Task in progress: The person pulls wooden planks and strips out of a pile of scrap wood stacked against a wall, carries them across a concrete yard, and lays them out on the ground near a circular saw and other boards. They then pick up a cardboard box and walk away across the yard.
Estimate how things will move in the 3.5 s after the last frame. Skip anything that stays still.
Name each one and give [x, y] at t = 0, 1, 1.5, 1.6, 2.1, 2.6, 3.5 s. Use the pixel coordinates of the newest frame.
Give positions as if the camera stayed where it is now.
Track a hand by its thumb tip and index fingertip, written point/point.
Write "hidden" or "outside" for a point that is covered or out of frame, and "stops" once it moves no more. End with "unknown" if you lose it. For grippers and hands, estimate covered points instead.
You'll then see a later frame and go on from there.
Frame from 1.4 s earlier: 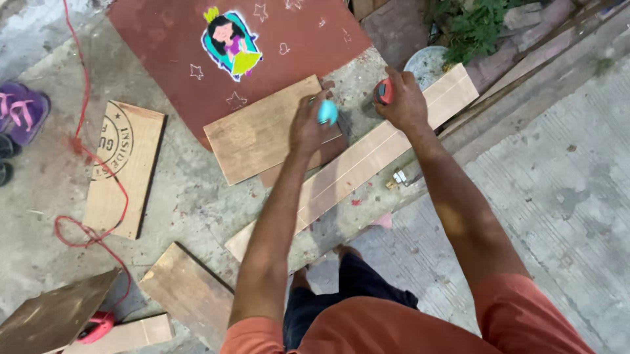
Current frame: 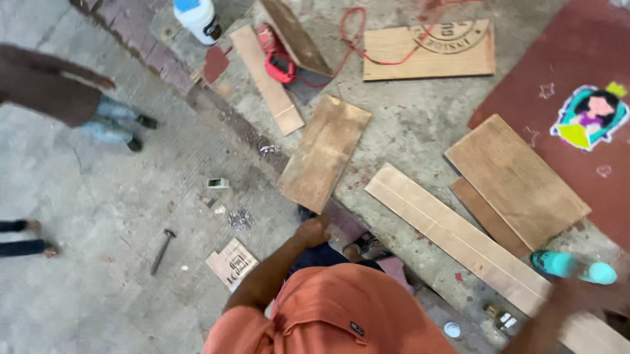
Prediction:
left hand: [335, 237]/[334, 221] [230, 263]/[227, 255] [253, 286]/[248, 285] [258, 289]/[254, 288] [263, 302]/[262, 300] [256, 327]/[257, 327] [251, 313]/[253, 315]

